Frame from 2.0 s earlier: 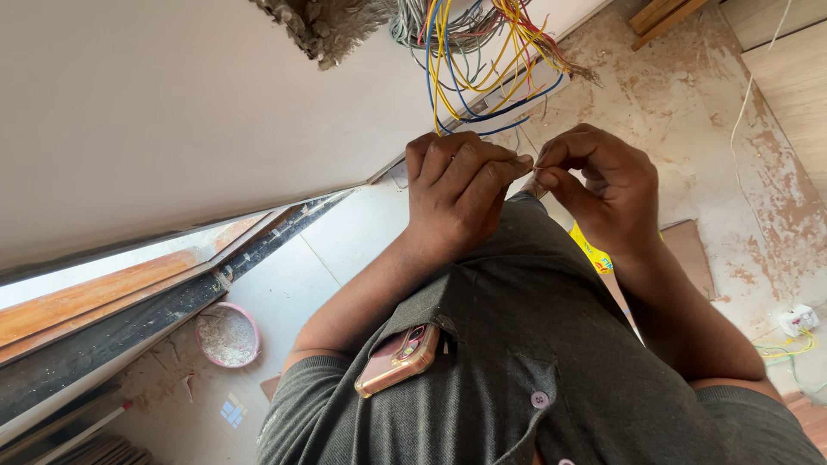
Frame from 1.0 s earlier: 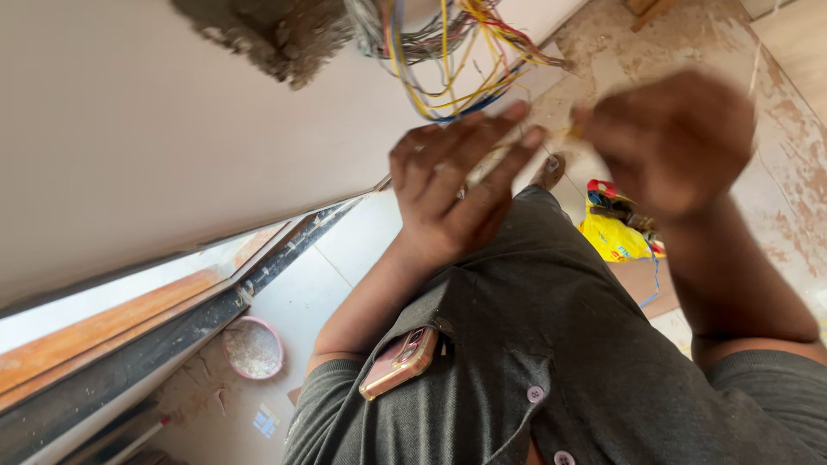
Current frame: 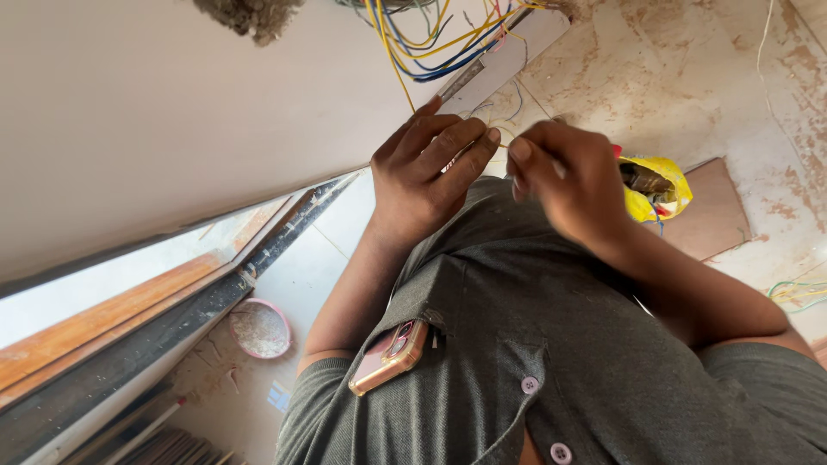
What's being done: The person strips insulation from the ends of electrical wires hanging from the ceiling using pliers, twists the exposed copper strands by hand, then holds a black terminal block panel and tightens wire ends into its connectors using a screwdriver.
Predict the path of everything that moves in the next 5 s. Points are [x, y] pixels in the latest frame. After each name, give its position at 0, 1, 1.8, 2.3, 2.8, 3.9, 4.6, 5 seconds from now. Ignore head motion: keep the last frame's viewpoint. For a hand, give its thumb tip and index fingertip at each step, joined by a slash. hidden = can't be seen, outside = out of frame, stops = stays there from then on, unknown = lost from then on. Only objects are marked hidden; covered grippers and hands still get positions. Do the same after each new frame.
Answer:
yellow electrical wire: [407, 93] [404, 82] [423, 89] [472, 124] hidden hidden hidden hidden
yellow electrical wire: hidden hidden hidden hidden [391, 4] [418, 71] [418, 72] [420, 65]
left hand: [473, 151]/[496, 132] [485, 133]/[497, 118] [497, 152]/[506, 135] [469, 25]/outside [499, 88]/[528, 63] [518, 161]/[511, 139] [506, 154]/[507, 138] [502, 147]/[502, 132]
right hand: [501, 164]/[514, 151] [528, 120]/[534, 114] [529, 145]/[533, 129] [490, 127]/[498, 115] [531, 113]/[561, 56] [521, 151]/[538, 137] [525, 153]/[540, 145] [522, 157]/[543, 142]

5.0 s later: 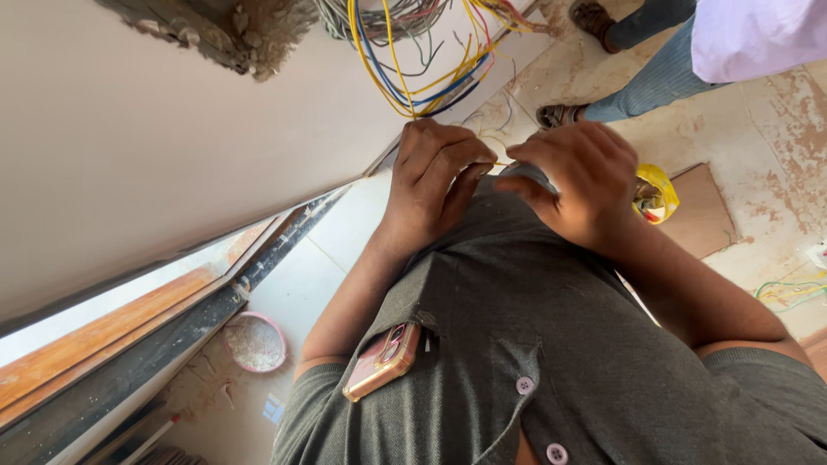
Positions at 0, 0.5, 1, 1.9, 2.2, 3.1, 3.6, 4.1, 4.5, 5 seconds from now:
black terminal block panel: hidden hidden hidden hidden hidden hidden outside outside [590, 70] [540, 123]
yellow screwdriver: hidden hidden hidden hidden hidden [687, 194] [710, 124] outside [671, 9] [627, 111]
yellow electrical wire: [407, 96] [391, 85] [400, 89] [403, 110] [461, 144] hidden hidden hidden hidden hidden
left hand: [484, 164]/[483, 152] [474, 148]/[471, 138] [486, 163]/[483, 149] [482, 162]/[477, 147] [460, 143]/[456, 128] outside outside outside [523, 47]/[533, 39] [505, 43]/[534, 40]
right hand: [502, 174]/[521, 160] [511, 153]/[517, 137] [507, 140]/[520, 132] [510, 164]/[517, 147] [479, 164]/[500, 139] [796, 205]/[779, 194] [710, 120]/[699, 107] outside outside/[633, 0] [616, 113]/[639, 100]

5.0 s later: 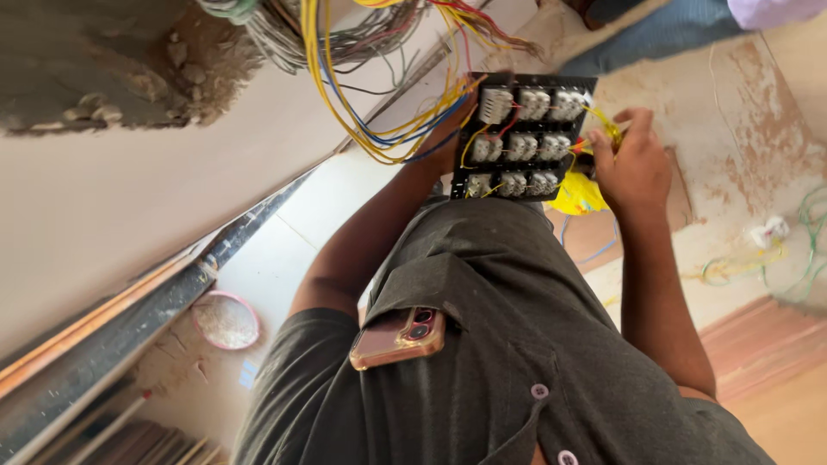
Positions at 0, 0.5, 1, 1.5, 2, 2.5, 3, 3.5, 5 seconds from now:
black terminal block panel: [522, 137] [588, 141] [604, 114] [581, 102] [619, 62] [560, 91] [542, 94] [574, 97] [641, 122]
yellow screwdriver: [607, 125] [640, 139] [691, 99] [736, 68] outside outside outside hidden outside
blue electrical wire: [407, 139] [407, 139] [407, 139] [407, 139] [407, 139] [407, 139] outside outside [814, 19]
left hand: [491, 54]/[521, 48] [524, 52]/[589, 76] [499, 81]/[566, 66] [455, 135]/[515, 82] [463, 75]/[511, 5] [396, 105]/[479, 44] [390, 118]/[461, 56] [352, 155]/[432, 76] [385, 132]/[501, 57]
right hand: [597, 127]/[619, 114] [644, 147]/[654, 142] [687, 101]/[714, 99] [738, 84]/[792, 45] outside outside outside unknown

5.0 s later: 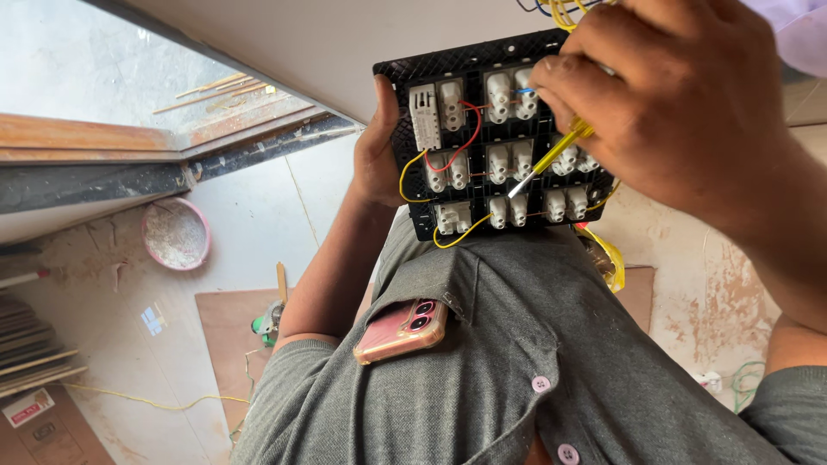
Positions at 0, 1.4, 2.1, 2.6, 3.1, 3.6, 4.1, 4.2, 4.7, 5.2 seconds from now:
black terminal block panel: [498, 137] [516, 127] [528, 122] [520, 118] [522, 129] [514, 129] [508, 130] [503, 131] [491, 113] [485, 104]
yellow screwdriver: [566, 142] [594, 154] [614, 152] [657, 95] [626, 89] [620, 77] [600, 66] [580, 68] [568, 17] outside
blue electrical wire: [529, 90] [550, 64] [550, 55] [577, 54] stops
left hand: [378, 81]/[444, 73] [406, 73]/[466, 70] [430, 88]/[477, 92] [424, 73]/[474, 54] [433, 82]/[457, 53] [412, 65]/[475, 59] [405, 64]/[470, 54] [396, 67]/[458, 54] [374, 52]/[437, 37] [362, 46]/[432, 28]
right hand: [556, 93]/[569, 85] [582, 85]/[578, 80] [609, 84]/[588, 69] [641, 123]/[692, 87] [644, 131]/[657, 93] [612, 107]/[673, 73] [589, 106]/[651, 66] [568, 109]/[623, 62] [556, 44]/outside [534, 39]/outside

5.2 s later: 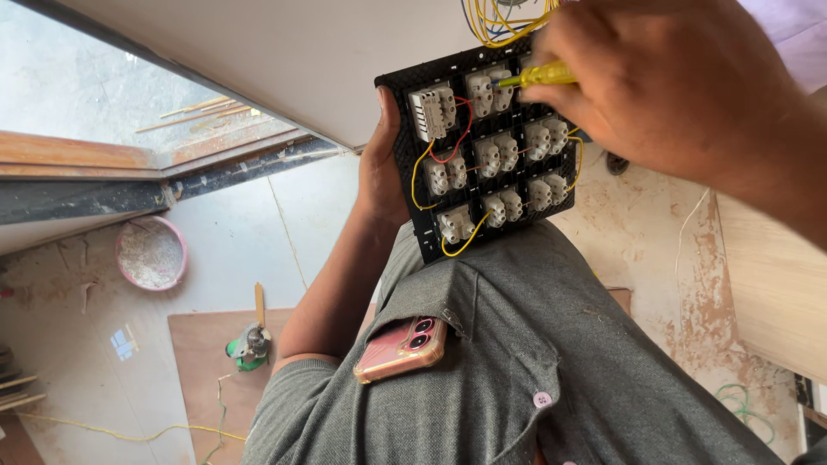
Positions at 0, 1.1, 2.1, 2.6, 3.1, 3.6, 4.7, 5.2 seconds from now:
black terminal block panel: [483, 147] [425, 124] [343, 98] [370, 121] [363, 116] [369, 104] [372, 113] [373, 112]
yellow screwdriver: [543, 75] [434, 0] [346, 33] [417, 69] [409, 71] [390, 20] [392, 21] [378, 12]
left hand: [379, 96]/[439, 83] [297, 72]/[356, 50] [246, 41]/[299, 27] [290, 74]/[320, 56] [282, 54]/[338, 51] [276, 33]/[332, 37] [280, 51]/[334, 52] [280, 47]/[331, 43]
right hand: [528, 105]/[581, 52] [424, 27]/outside [382, 51]/[375, 17] [405, 84]/[421, 64] [414, 69]/[432, 82] [393, 34]/[401, 21] [385, 39]/[395, 13] [370, 45]/[375, 1]

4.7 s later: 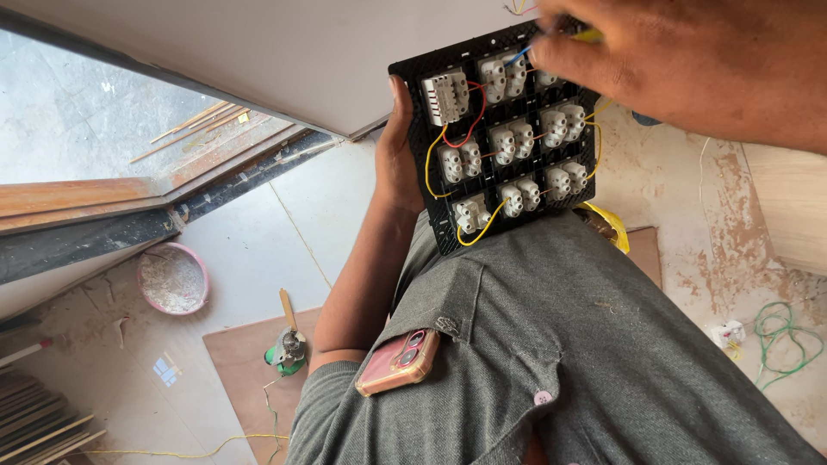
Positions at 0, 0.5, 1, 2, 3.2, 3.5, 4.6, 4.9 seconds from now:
black terminal block panel: [500, 134] [500, 133] [499, 130] [496, 132] [486, 137] stops
yellow screwdriver: [584, 35] [592, 31] [598, 35] [592, 68] hidden hidden [537, 90] [539, 91]
left hand: [389, 85]/[443, 72] [390, 80]/[440, 62] [385, 82]/[434, 62] [387, 91]/[436, 75] [380, 87]/[428, 76] [370, 90]/[415, 73] [359, 89]/[410, 74] [361, 91]/[411, 74]
right hand: [573, 57]/[587, 24] [572, 72]/[589, 18] [585, 79]/[592, 24] [645, 58]/[640, 28] unknown

